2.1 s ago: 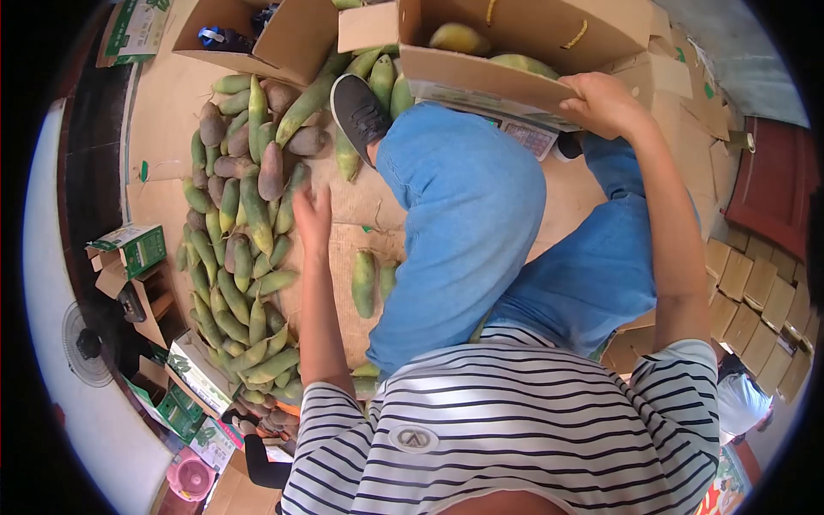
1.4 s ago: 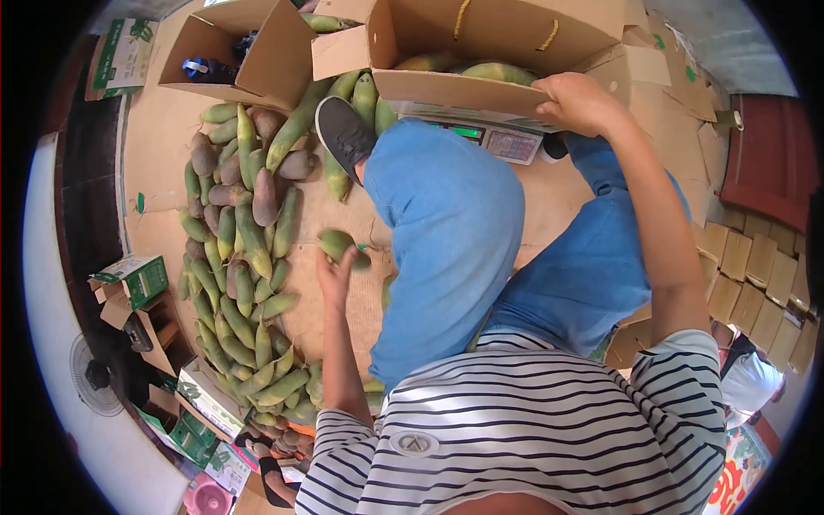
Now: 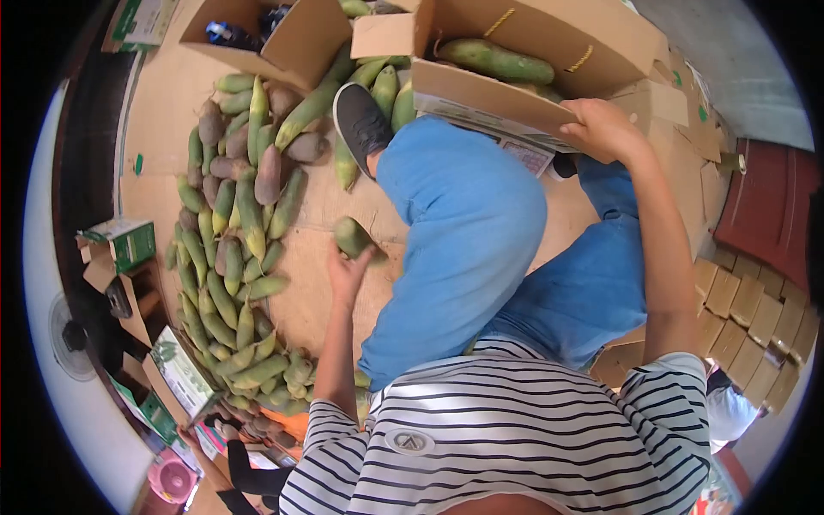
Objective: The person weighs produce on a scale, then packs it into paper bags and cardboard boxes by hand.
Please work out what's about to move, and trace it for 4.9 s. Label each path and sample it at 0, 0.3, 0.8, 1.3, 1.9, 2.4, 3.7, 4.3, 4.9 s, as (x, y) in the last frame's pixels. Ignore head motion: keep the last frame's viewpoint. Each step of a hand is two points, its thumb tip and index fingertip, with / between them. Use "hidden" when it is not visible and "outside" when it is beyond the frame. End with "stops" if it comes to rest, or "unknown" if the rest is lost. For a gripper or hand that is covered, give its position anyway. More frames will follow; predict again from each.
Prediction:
long green radish: (353, 237) (295, 93) (535, 85) stops
large green radish with yellow tip: (251, 216) (251, 216) (251, 216) (251, 216) (252, 210) (322, 210) (520, 50) stops
dark green radish: (287, 203) (287, 203) (287, 203) (287, 203) (287, 203) hidden (325, 221) (329, 215) (333, 209)
purple radish: (268, 175) (268, 175) (268, 175) (268, 175) (268, 175) (268, 175) (268, 175) (317, 179) (299, 204)
left hand: (372, 250)/(348, 233) (351, 100)/(289, 76) (386, 187)/(377, 184) (288, 228)/(269, 229) (280, 223)/(261, 231) (335, 245)/(313, 238) (334, 240)/(318, 233) (339, 196)/(321, 173) (322, 224)/(306, 230)
right hand: (566, 128)/(566, 116) (570, 131)/(577, 121) (566, 132)/(579, 125) (554, 132)/(556, 117) (552, 132)/(555, 121) stops

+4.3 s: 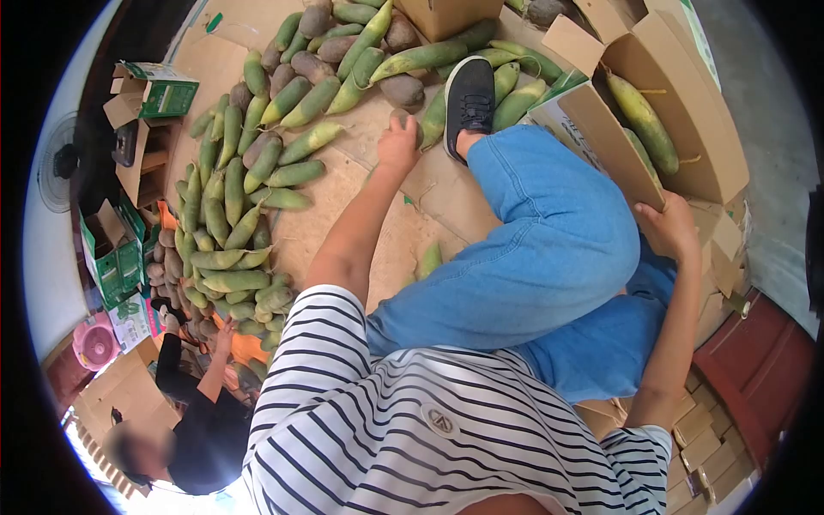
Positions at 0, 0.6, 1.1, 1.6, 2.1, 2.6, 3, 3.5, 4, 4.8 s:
dark green radish: (394, 164) (396, 160) (405, 181) (448, 122) (433, 108) hidden hidden hidden hidden hidden
purple radish: (402, 125) (367, 138) (374, 143) stops
left hand: (416, 152)/(411, 122) (381, 169)/(358, 166) (413, 195)/(402, 194) (459, 167)/(444, 137) (433, 141)/(425, 131) (591, 130)/(565, 106) (658, 274)/(665, 242) (652, 195)/(661, 170) (650, 185)/(657, 163) (646, 173)/(648, 163)
right hand: (643, 208)/(647, 198) (642, 208)/(645, 196) (645, 207)/(651, 198) (702, 192)/(698, 194) (672, 223)/(676, 223) (667, 221)/(672, 219) (668, 222)/(675, 220) (662, 221)/(668, 213) (670, 228)/(677, 216) (691, 496)/(723, 471)

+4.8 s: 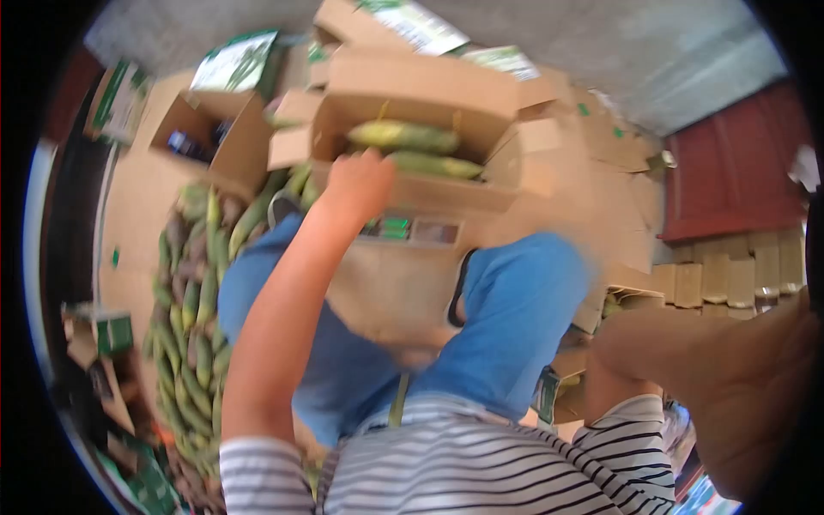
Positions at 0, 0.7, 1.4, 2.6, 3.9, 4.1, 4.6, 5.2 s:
left hand: (380, 182)/(379, 174) (389, 192)/(385, 175) (397, 197)/(396, 183) (373, 182)/(372, 171) (383, 194)/(379, 170) (385, 197)/(382, 172) (386, 195)/(383, 170) (390, 181)/(384, 159)
right hand: (531, 415)/(506, 356) (440, 185)/(441, 165) (424, 227)/(426, 211) (433, 251)/(429, 228) (431, 229)/(435, 213) stops

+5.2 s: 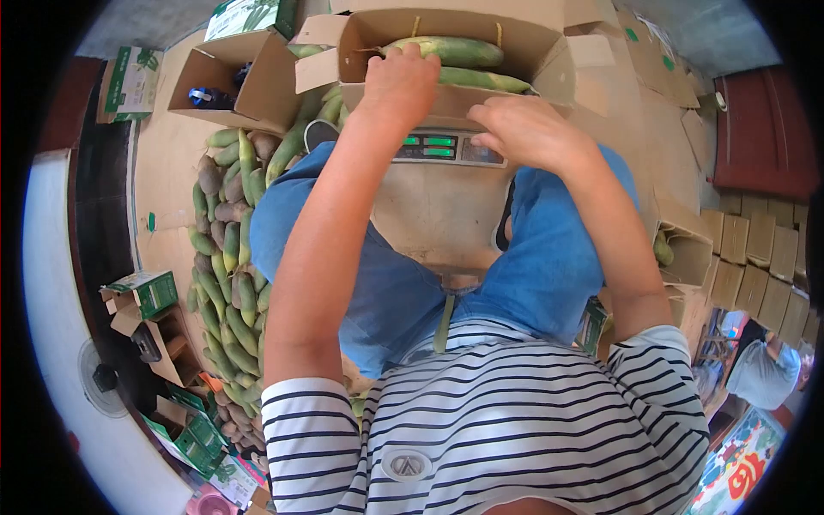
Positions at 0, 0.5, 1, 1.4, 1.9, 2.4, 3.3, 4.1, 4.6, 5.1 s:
cardboard box with yellow handles: (453, 67) (453, 67) (453, 67) (453, 67) (453, 67) (469, 65) (655, 127) (683, 168) (641, 145) (641, 145)
left hand: (431, 91)/(423, 70) (444, 100)/(439, 86) (425, 103)/(421, 78) (426, 112)/(420, 87) (344, 58)/(323, 49) (349, 58)/(338, 60) (599, 120)/(588, 125) (513, 161)/(510, 141) (468, 175)/(473, 148) (418, 187)/(421, 154)
right hand: (481, 140)/(489, 125) (477, 138)/(475, 120) (491, 94)/(486, 77) (569, 117)/(567, 109) (591, 93)/(597, 79) (572, 92)/(572, 89) (713, 158)/(717, 151) (642, 156)/(648, 148) (489, 9)/outside outside

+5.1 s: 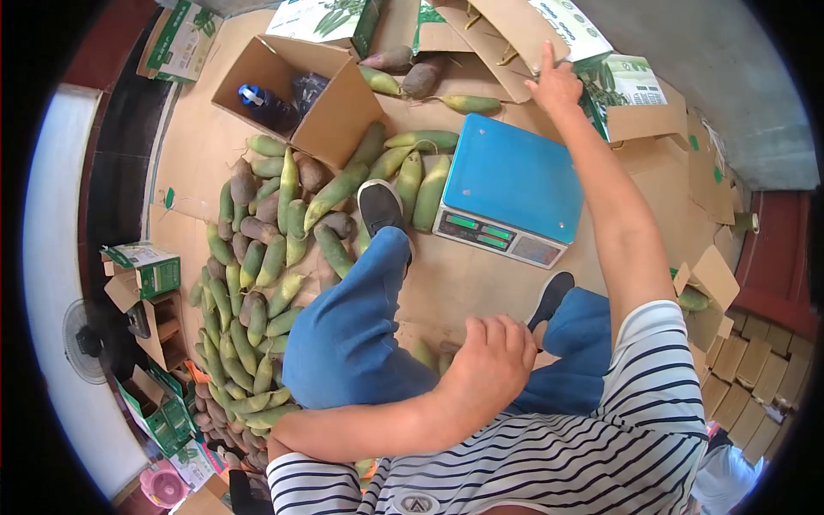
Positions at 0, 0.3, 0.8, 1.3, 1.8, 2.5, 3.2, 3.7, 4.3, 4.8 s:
dark green radish: (335, 251) (335, 251) (335, 251) (335, 251) (335, 251) (335, 251) (335, 251) (335, 251) (348, 259) (311, 262)
cardboard box with yellow handles: (530, 36) (525, 38) (586, 89) (545, 157) (544, 159) (550, 173) (535, 170) stops
left hand: (502, 357)/(515, 326) (495, 358)/(507, 326) (514, 350)/(523, 330) (529, 336)/(536, 322) (543, 338)/(549, 319) (541, 360)/(545, 341) (591, 408)/(596, 381) (341, 298)/(327, 290) (349, 255)/(330, 247) (334, 270)/(297, 256)
right hand: (530, 76)/(549, 40) (568, 64)/(576, 51) (709, 137)/(701, 140) (650, 166)/(654, 137) (568, 234)/(564, 212) (482, 217)/(483, 192) (554, 231)/(551, 194) (554, 235)/(551, 223) stops

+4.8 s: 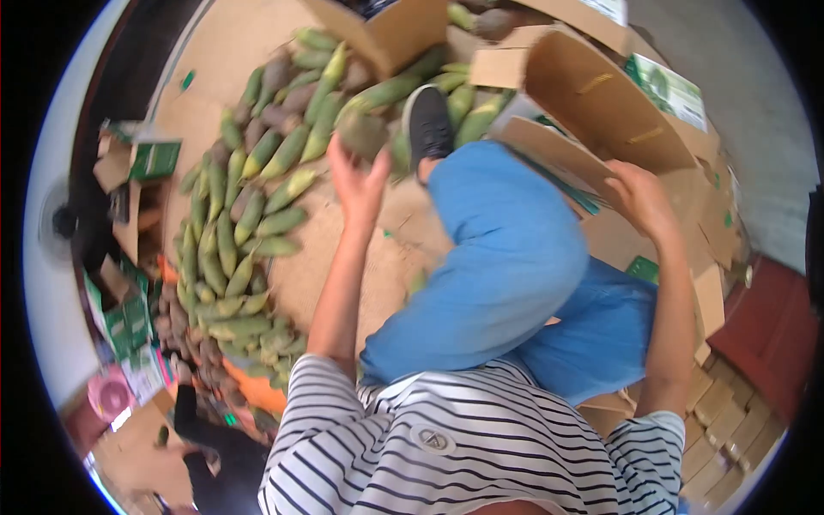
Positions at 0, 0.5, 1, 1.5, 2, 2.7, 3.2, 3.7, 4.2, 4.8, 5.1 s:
dark green radish: (362, 135) (609, 98) hidden hidden hidden hidden hidden hidden hidden hidden hidden
green radish: (273, 246) (273, 246) (273, 246) (273, 246) (269, 245) (366, 215) (393, 224) stops
green radish: (249, 216) (249, 216) (249, 216) (249, 216) (249, 216) (249, 216) (252, 210) (323, 223) (358, 253) stops
green radish: (281, 221) (281, 221) (281, 221) (281, 221) (281, 221) (281, 221) (281, 221) (281, 221) (339, 261) (346, 267) (346, 267)
green radish: (241, 276) (241, 276) (241, 276) (241, 276) (241, 276) (241, 276) (241, 276) (241, 276) (241, 276) (238, 285) (288, 266)
left hand: (384, 151)/(345, 127) (603, 122)/(613, 93) (387, 213)/(383, 196) (297, 253)/(290, 256) (284, 237)/(280, 241) (381, 241)/(364, 231) (264, 215)/(248, 208) (330, 218)/(313, 217) (334, 258)/(326, 262) (261, 263)/(258, 258) (309, 239)/(309, 236)
right hand: (612, 181)/(608, 167) (611, 185)/(606, 170) (606, 180)/(599, 167) (599, 173)/(598, 161) (603, 169)/(603, 158) (602, 170)/(603, 160) (601, 171)/(600, 160) (598, 170)/(597, 160) (603, 168)/(603, 157) stops

